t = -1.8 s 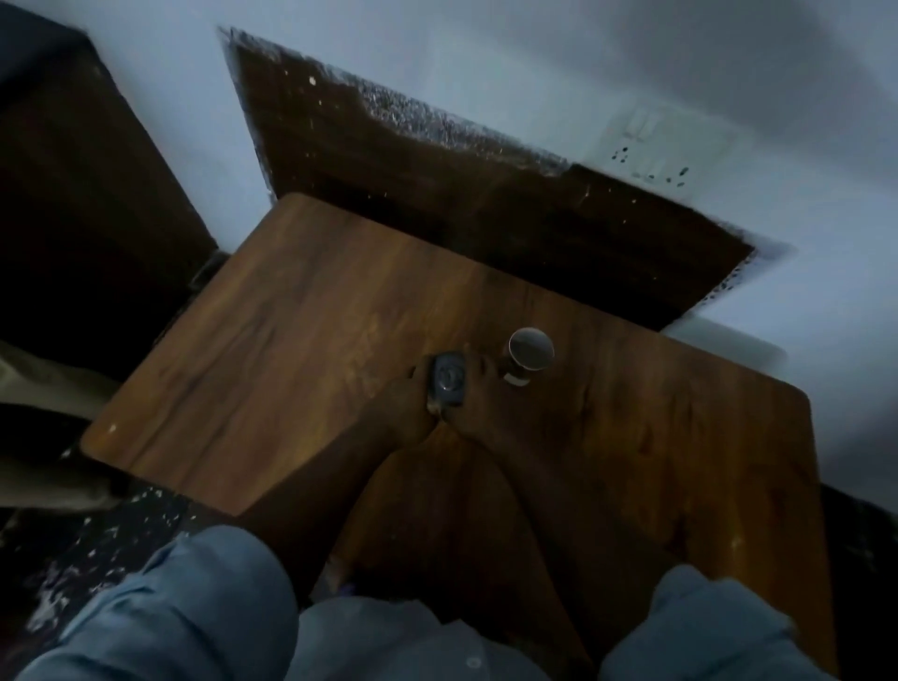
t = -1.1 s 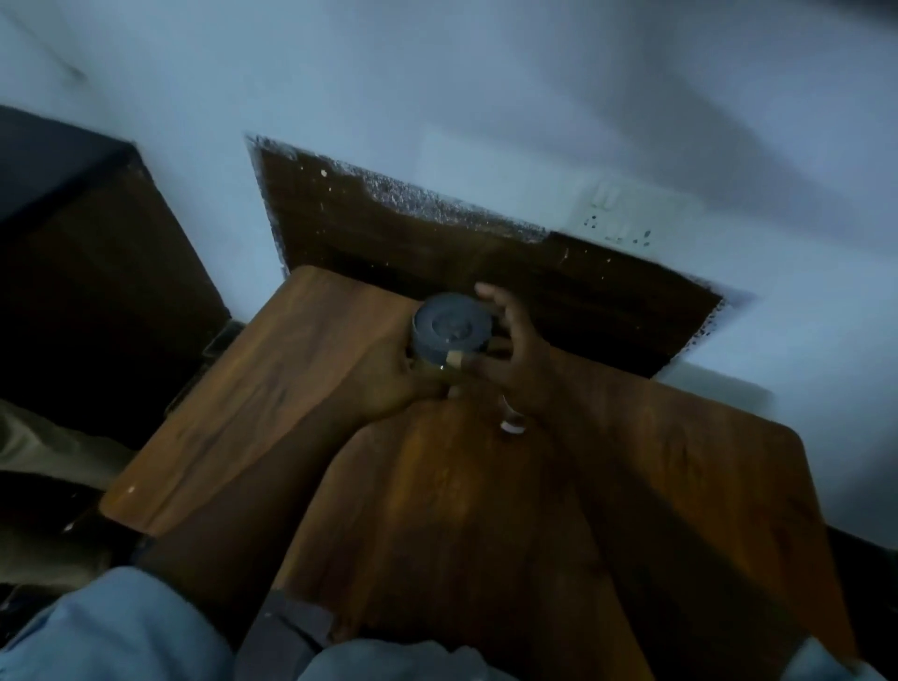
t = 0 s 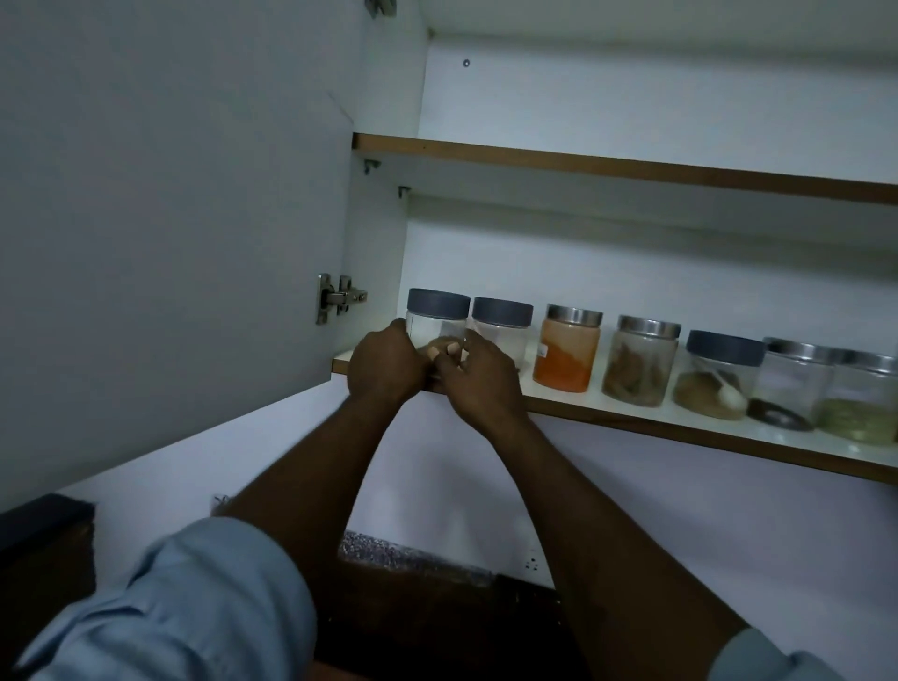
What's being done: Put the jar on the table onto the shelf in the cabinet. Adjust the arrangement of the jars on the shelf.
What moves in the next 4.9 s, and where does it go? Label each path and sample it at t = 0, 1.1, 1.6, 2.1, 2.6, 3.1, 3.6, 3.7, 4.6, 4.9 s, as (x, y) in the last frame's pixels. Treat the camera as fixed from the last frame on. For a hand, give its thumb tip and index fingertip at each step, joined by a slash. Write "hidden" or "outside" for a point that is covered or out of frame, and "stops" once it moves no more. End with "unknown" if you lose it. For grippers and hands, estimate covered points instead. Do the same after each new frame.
steel-lidded jar of cloves: hidden outside outside outside (400, 339) (383, 315) (387, 313) (387, 313) (405, 324) hidden
dark-lidded jar of coriander powder: (436, 329) hidden hidden hidden hidden (452, 320) stops
left hand: (431, 353)/(409, 338) outside unknown
right hand: (440, 349)/(454, 340) outside unknown

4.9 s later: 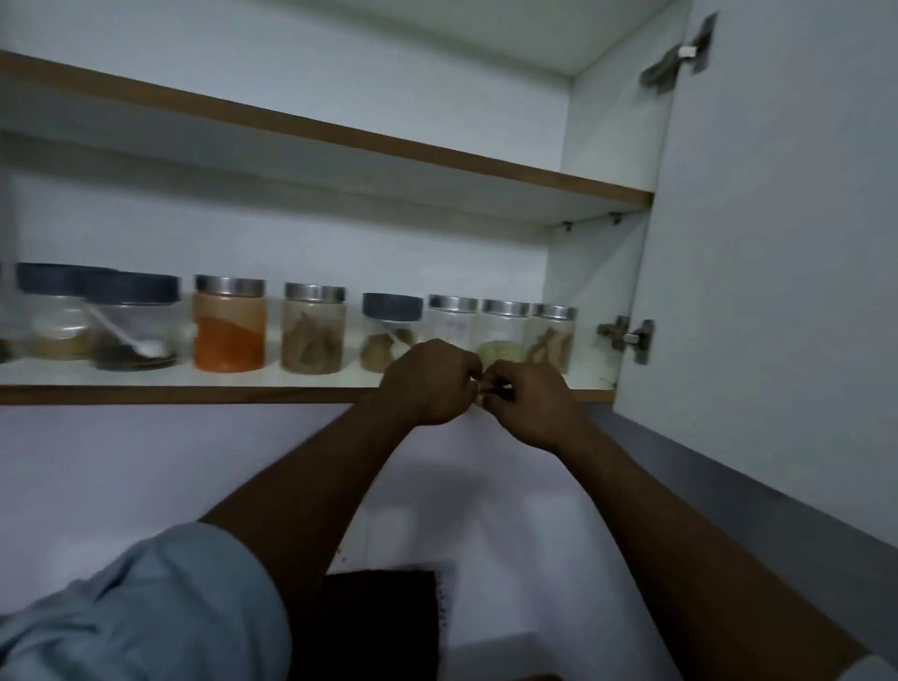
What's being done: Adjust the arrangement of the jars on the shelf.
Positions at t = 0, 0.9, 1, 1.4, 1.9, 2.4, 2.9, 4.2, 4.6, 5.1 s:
left hand: (476, 381)/(480, 380) (568, 345)/(538, 350) (570, 346)/(534, 351) (566, 351)/(536, 352) (556, 358)/(540, 355) (552, 356)/(534, 358) (549, 356)/(536, 355) (552, 359)/(537, 358) (507, 351)/(492, 361) (507, 353)/(480, 357)
right hand: (485, 399)/(483, 394) (537, 317)/(553, 302) (550, 318)/(553, 303) (531, 321)/(556, 304) (532, 319)/(550, 296) (535, 318)/(556, 298) (535, 319)/(556, 299) (547, 324)/(549, 295) (549, 324)/(550, 300) (547, 321)/(555, 303)

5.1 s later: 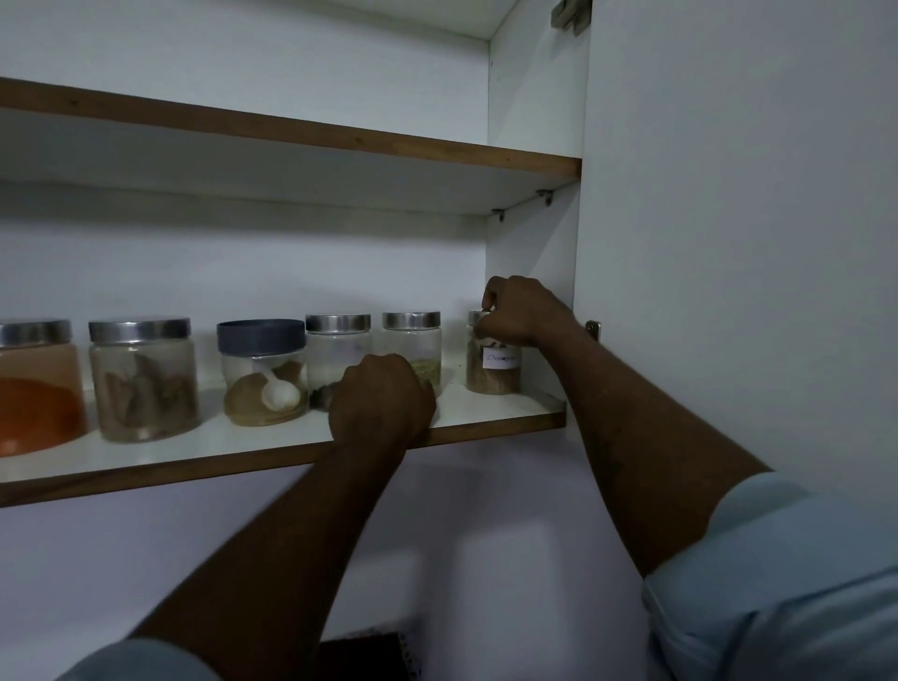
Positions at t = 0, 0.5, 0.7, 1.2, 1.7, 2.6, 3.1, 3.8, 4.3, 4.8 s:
steel-lidded jar of black pepper: (338, 357) (318, 355) (318, 355) (318, 355) (318, 355) (318, 355) (318, 355) (324, 353) (361, 363) (375, 360)
steel-lidded jar of fennel seeds: (413, 351) (414, 352) (427, 355) (435, 355) (436, 355) (437, 358) (407, 363) stops
left hand: (425, 378)/(394, 387) (458, 359)/(380, 345) (456, 364)/(407, 354) (458, 370)/(399, 344) (457, 377)/(405, 351) (443, 394)/(409, 380) (360, 405)/(340, 393) (338, 385)/(303, 378) (385, 393)/(312, 361) (386, 394)/(331, 375)
right hand: (478, 332)/(488, 308) (454, 317)/(475, 290) (451, 319)/(469, 289) (457, 318)/(456, 311) (458, 317)/(444, 304) (457, 325)/(443, 301) (440, 273)/(448, 273) (291, 339)/(322, 306) (298, 345)/(350, 294) (346, 346)/(397, 322)

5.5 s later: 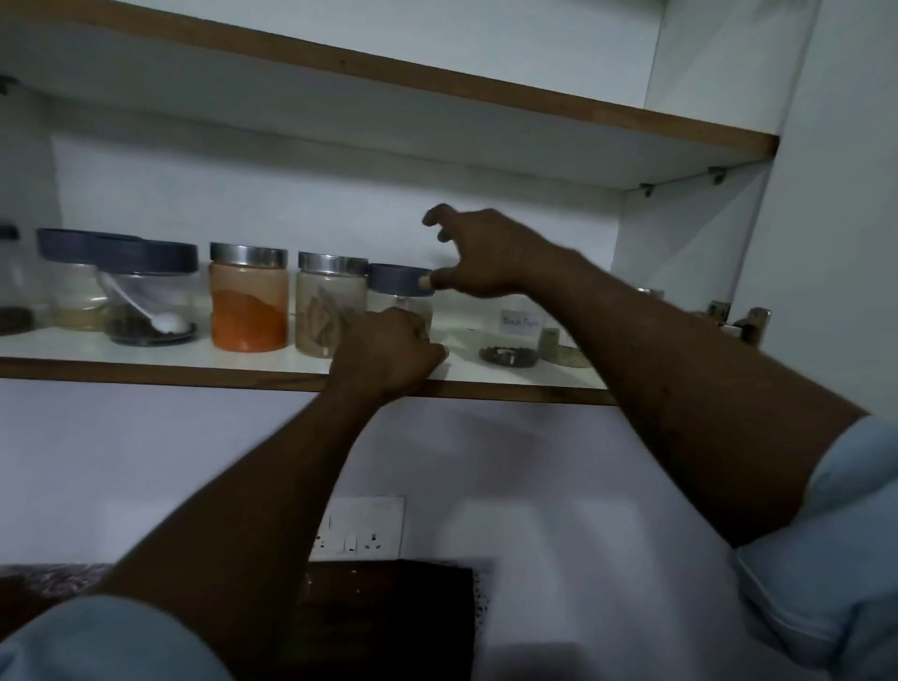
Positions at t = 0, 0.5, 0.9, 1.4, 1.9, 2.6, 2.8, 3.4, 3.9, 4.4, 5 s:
steel-lidded jar of cinnamon bark: (330, 303) (330, 303) (330, 303) (330, 303) (328, 303) (347, 309) (357, 309) (366, 311) (354, 322) stops
dark-lidded jar of garam masala with spoon: (398, 302) (415, 312) (440, 319) stops
left hand: (441, 344)/(419, 357) (445, 343)/(372, 297) (455, 344)/(396, 319) (451, 353)/(399, 322) (343, 344)/(306, 343) (363, 341)/(311, 327) (353, 331)/(315, 328) (355, 338)/(321, 310) (308, 328)/(286, 336) (239, 334)/(190, 304) (250, 324)/(221, 306)
right hand: (425, 285)/(429, 219) (390, 295)/(423, 271) (419, 291)/(414, 275) (428, 295)/(422, 276) (354, 256)/(361, 203) (319, 268)/(342, 250) (334, 265)/(353, 252) (349, 274)/(356, 251) (321, 263)/(343, 236) (231, 281)/(217, 242) (201, 252)/(236, 244)

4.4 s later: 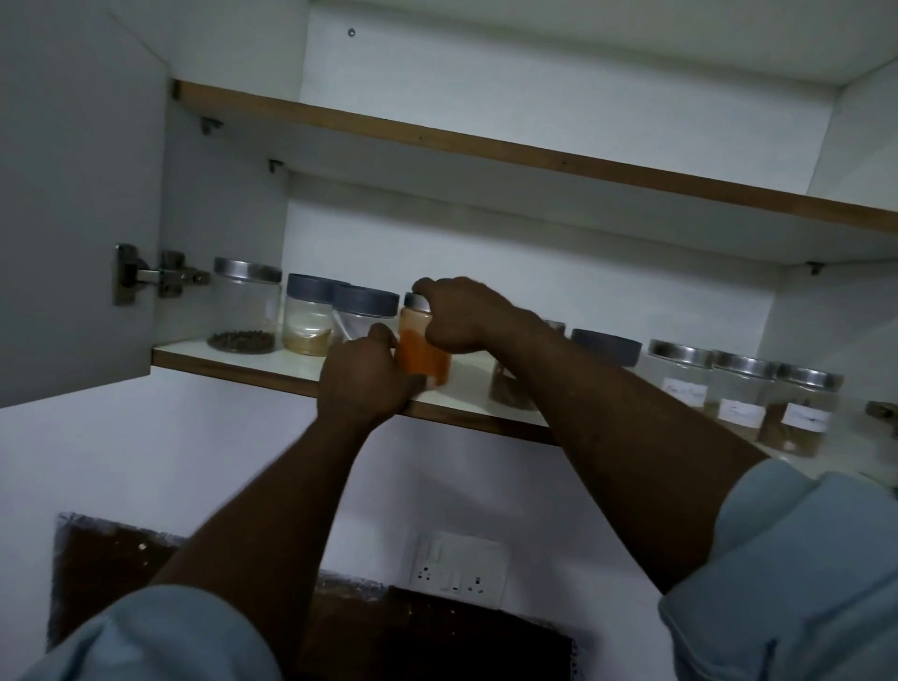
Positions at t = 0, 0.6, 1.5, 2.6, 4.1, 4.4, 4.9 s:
steel-lidded jar of red chilli powder: (424, 344) (438, 350) (448, 350) (444, 348) (379, 341) stops
left hand: (430, 374)/(391, 343) (448, 367)/(413, 347) (462, 377)/(417, 341) (449, 369)/(420, 348) (361, 352)/(323, 296) (356, 350)/(334, 312) (360, 369)/(335, 323)
right hand: (434, 329)/(421, 295) (421, 305)/(440, 299) (440, 327)/(451, 303) (430, 325)/(460, 301) (294, 278)/(368, 282) (321, 303)/(361, 280) (334, 307)/(353, 272)

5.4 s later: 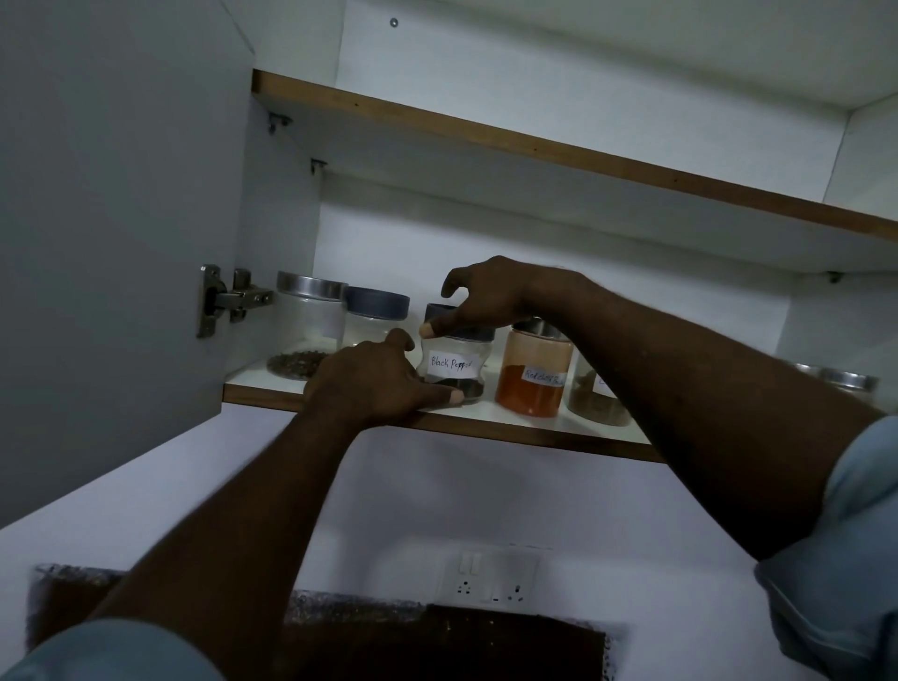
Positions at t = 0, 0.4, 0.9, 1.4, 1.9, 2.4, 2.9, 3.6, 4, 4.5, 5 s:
dark-lidded jar of coriander powder: (373, 323) (373, 323) (376, 328) (385, 335) (385, 341) stops
left hand: (468, 393)/(412, 343) (456, 360)/(404, 338) (376, 345)/(357, 326) (415, 337)/(330, 283) (403, 340)/(331, 289) (312, 349)/(268, 319) (316, 352)/(266, 318) (323, 359)/(274, 329) (318, 362)/(279, 338) (320, 360)/(293, 355) (321, 359)/(299, 362)
right hand: (423, 325)/(444, 290) (417, 299)/(446, 269) (388, 310)/(376, 255) (343, 300)/(384, 288) (375, 317)/(368, 268) (329, 277)/(345, 238) (274, 298)/(308, 266) (291, 305)/(294, 274) (287, 304)/(310, 277) (292, 301)/(324, 283) (287, 302)/(315, 261)

